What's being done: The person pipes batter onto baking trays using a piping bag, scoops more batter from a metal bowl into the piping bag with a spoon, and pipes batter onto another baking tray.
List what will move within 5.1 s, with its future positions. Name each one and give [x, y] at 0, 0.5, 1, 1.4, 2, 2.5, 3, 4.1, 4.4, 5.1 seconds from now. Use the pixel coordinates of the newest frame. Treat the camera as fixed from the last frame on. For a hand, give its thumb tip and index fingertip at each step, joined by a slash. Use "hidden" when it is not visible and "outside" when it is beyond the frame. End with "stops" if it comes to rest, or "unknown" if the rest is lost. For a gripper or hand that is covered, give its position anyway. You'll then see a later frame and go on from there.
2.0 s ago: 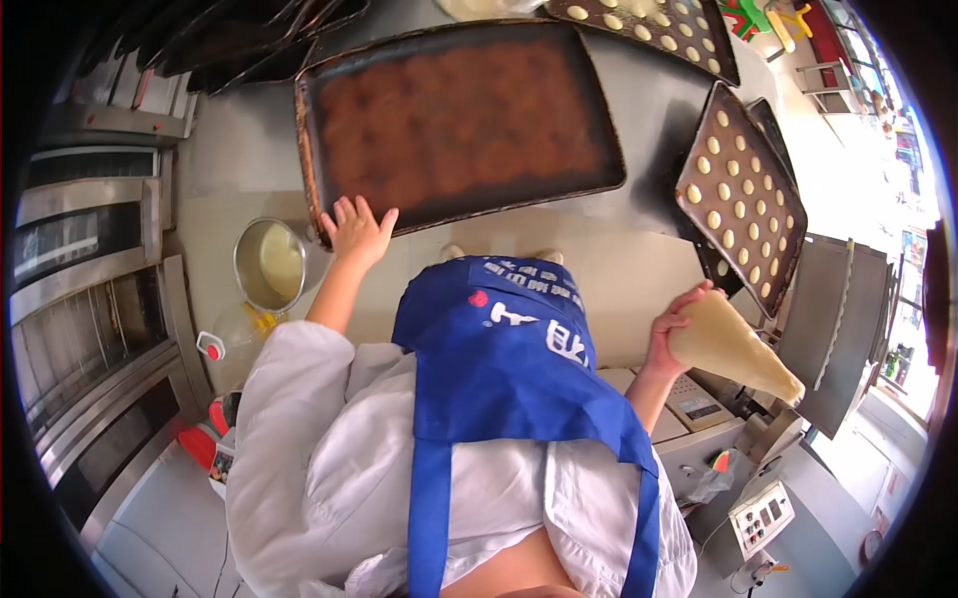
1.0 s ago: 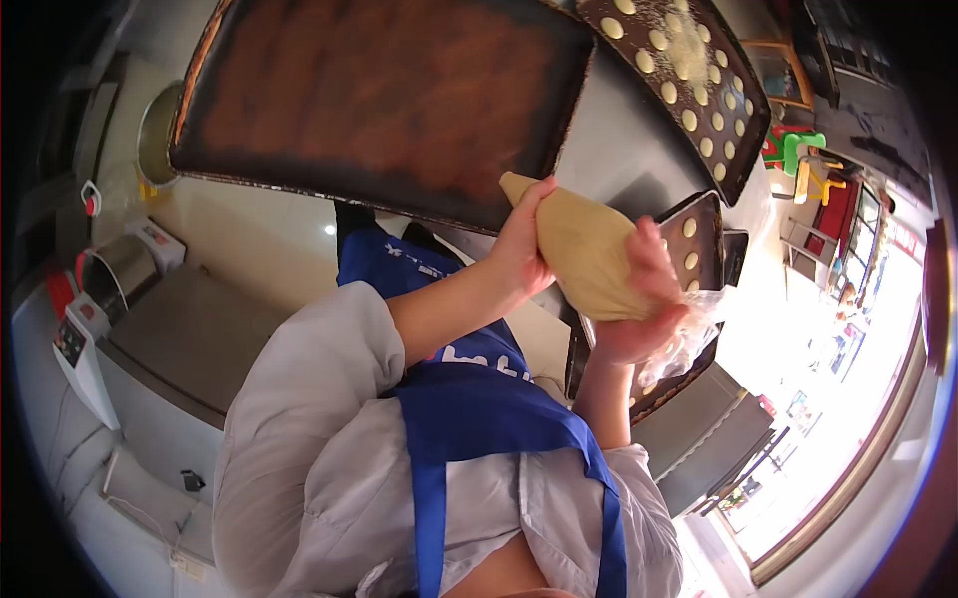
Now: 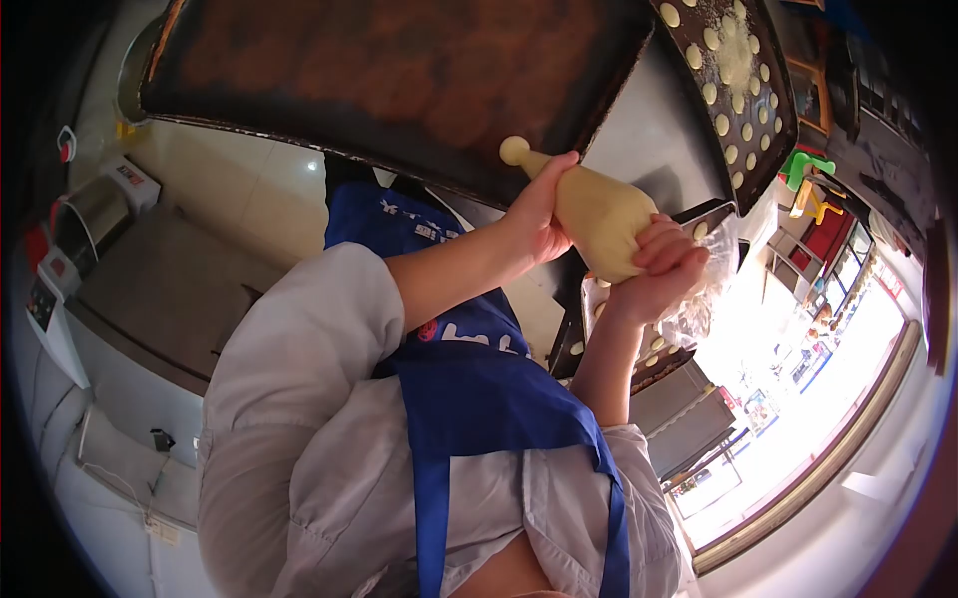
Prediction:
plastic piping bag of batter: [599, 217] [555, 178] [523, 158] [482, 134] [398, 79] [336, 58] [301, 42] [173, 26] [524, 5] [629, 148]
left hand: [571, 148]/[589, 170] [516, 108]/[547, 127] [475, 86]/[514, 98] [439, 76]/[479, 86] [358, 37]/[410, 31] [305, 22]/[358, 11] [283, 26]/[324, 8] [177, 18]/outside outside [600, 98]/[615, 122]
right hand: [705, 246]/[659, 269] [678, 200]/[627, 238] [672, 214]/[604, 244] [597, 116]/[557, 172] [504, 5]/[475, 85] outside/[402, 72] outside unknown

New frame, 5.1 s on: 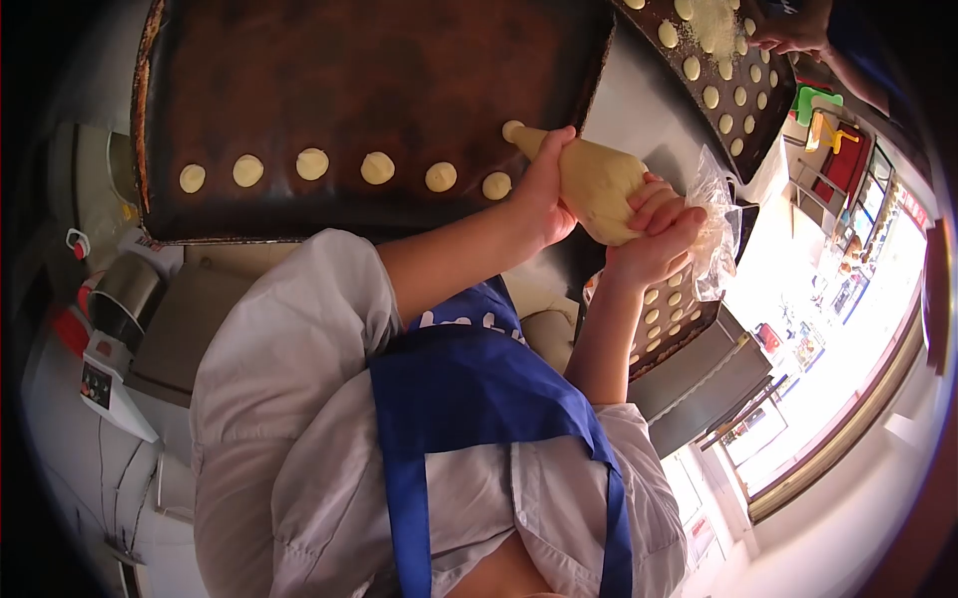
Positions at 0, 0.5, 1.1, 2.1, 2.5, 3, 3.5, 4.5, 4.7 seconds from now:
plastic piping bag of batter: [597, 185] [614, 181] [622, 123] [642, 57] [595, 17] [591, 2] outside outside outside
left hand: [567, 126]/[588, 144] [579, 113]/[597, 128] [588, 71]/[610, 89] [600, 11]/[623, 31] outside outside outside outside outside
right hand: [704, 208]/[658, 227] [732, 225]/[684, 240] [725, 121]/[690, 150] [739, 53]/[719, 78] [714, 10]/[685, 32] [717, 8]/[673, 11] outside outside outside

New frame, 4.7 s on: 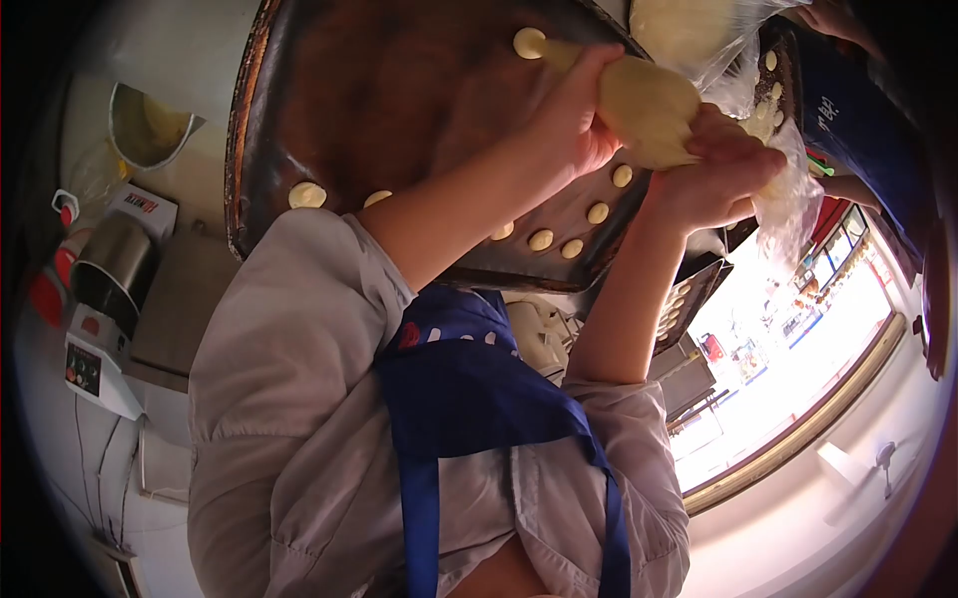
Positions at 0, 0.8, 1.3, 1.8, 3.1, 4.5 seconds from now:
plastic piping bag of batter: [644, 108] [575, 42] outside [432, 77] [354, 196] [628, 267]
left hand: [609, 39]/[629, 59] outside outside [376, 10]/[458, 0] [315, 124]/[393, 112] [615, 212]/[634, 224]
right hand: [779, 153]/[717, 158] [779, 103]/[682, 106] outside [735, 85]/[580, 143] [481, 195]/[426, 229] [700, 298]/[659, 302]

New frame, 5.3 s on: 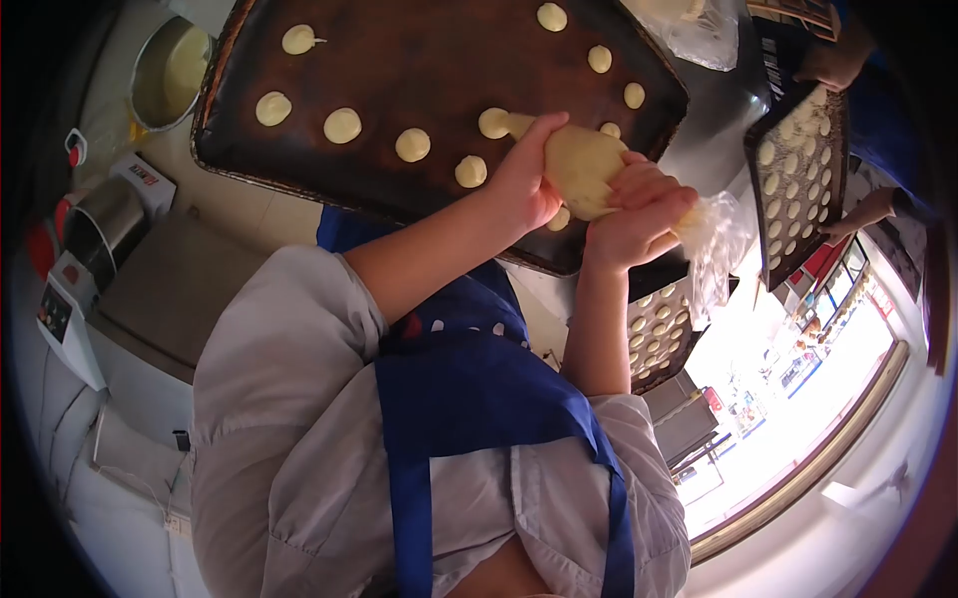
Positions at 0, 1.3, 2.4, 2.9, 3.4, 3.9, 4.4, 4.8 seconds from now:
plastic piping bag of batter: [581, 167] [444, 82] [553, 358] [581, 372] [593, 369] [586, 375] [558, 370] [504, 290]
left hand: [558, 109]/[587, 126] [406, 44]/[469, 40] [557, 351]/[583, 329] [561, 340]/[569, 321] [453, 220]/[442, 217] [389, 174]/[388, 194] [430, 272]/[419, 251] [548, 281]/[550, 236]
right hand: [700, 196]/[637, 197] [528, 21]/[493, 61] [597, 342]/[589, 334] [617, 354]/[607, 353] [627, 354]/[616, 348] [626, 356]/[609, 352] [605, 351]/[589, 344] [562, 322]/[551, 277]

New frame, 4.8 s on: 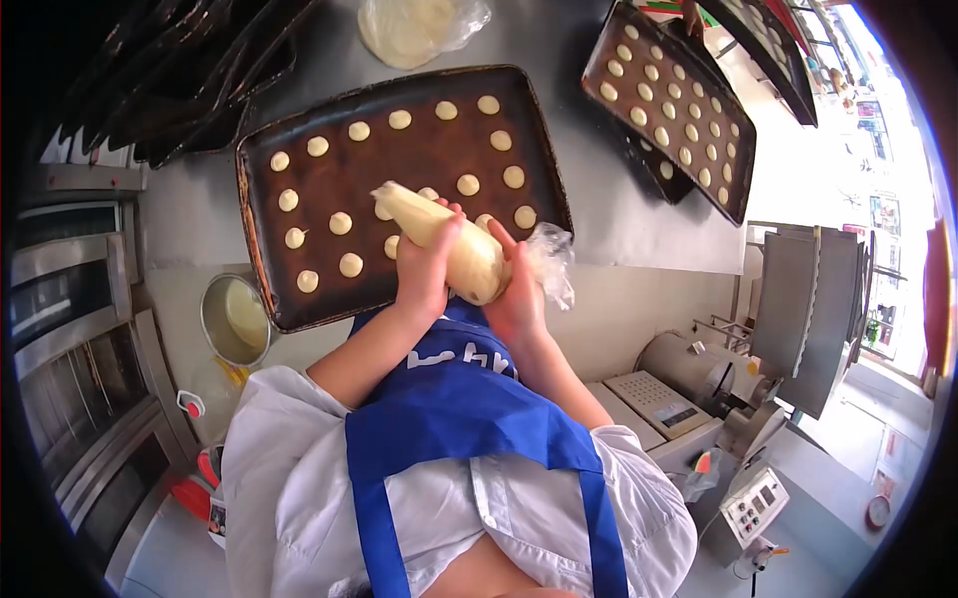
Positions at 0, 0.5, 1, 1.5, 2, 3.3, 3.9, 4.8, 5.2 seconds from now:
plastic piping bag of batter: [457, 247] [519, 146] [500, 126] [501, 125] [448, 133] [334, 155] [344, 170] [639, 325] [672, 307]
left hand: [456, 215]/[444, 197] [488, 118]/[515, 121] [476, 111]/[494, 109] [478, 112]/[496, 115] [427, 129]/[453, 116] [317, 153]/[335, 137] [311, 159]/[315, 161] [402, 278]/[428, 295] [391, 272]/[432, 275]
right hand: [523, 237]/[488, 220] [578, 141]/[551, 152] [545, 82]/[531, 114] [542, 76]/[528, 112] [463, 73]/[469, 110] [325, 98]/[340, 123] [396, 121]/[370, 136] [660, 301]/[641, 289] [684, 285]/[665, 275]

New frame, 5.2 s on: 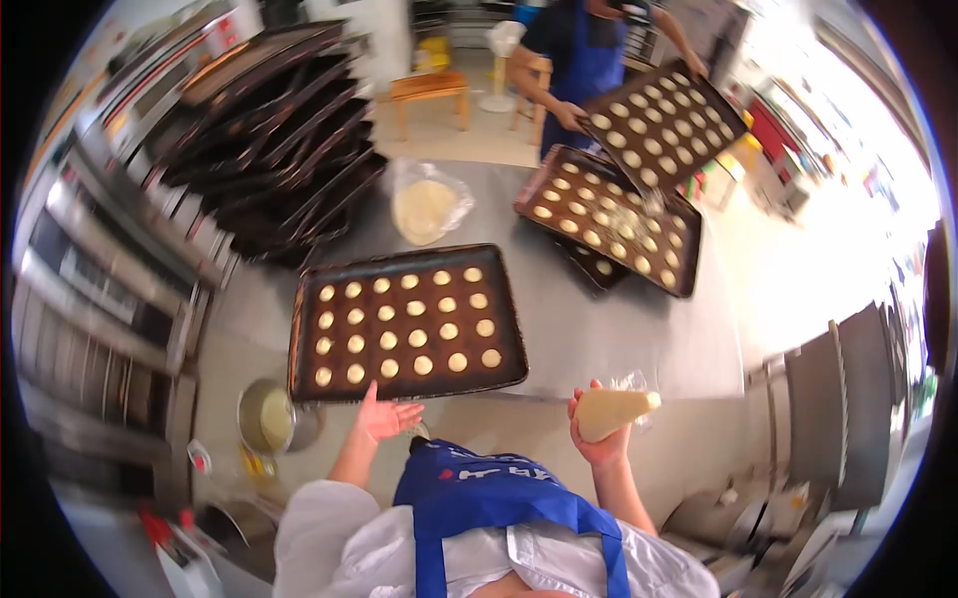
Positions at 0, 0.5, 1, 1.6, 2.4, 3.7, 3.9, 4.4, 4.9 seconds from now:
plastic piping bag of batter: [609, 411] [567, 381] [533, 426] [589, 414] [702, 432] [586, 451] [500, 405] [490, 432] [512, 428]
dark baking tray with orange-brown liner: [257, 63] [257, 63] [263, 58] [235, 118] [454, 366] [456, 331] stops
left hand: [381, 378]/[412, 389] [189, 135]/[211, 134] [215, 77]/[227, 80] [121, 221]/[135, 207] [348, 480]/[353, 453] [537, 464]/[553, 422] [513, 393]/[515, 369] [519, 409]/[526, 431] [522, 406]/[539, 431]
right hand: [621, 390]/[595, 381] [585, 362]/[554, 348] [562, 414]/[541, 389] [615, 395]/[586, 373] [710, 418]/[695, 393] [605, 438]/[584, 419] [552, 423]/[529, 401] [474, 447]/[496, 432] [551, 424]/[522, 438]

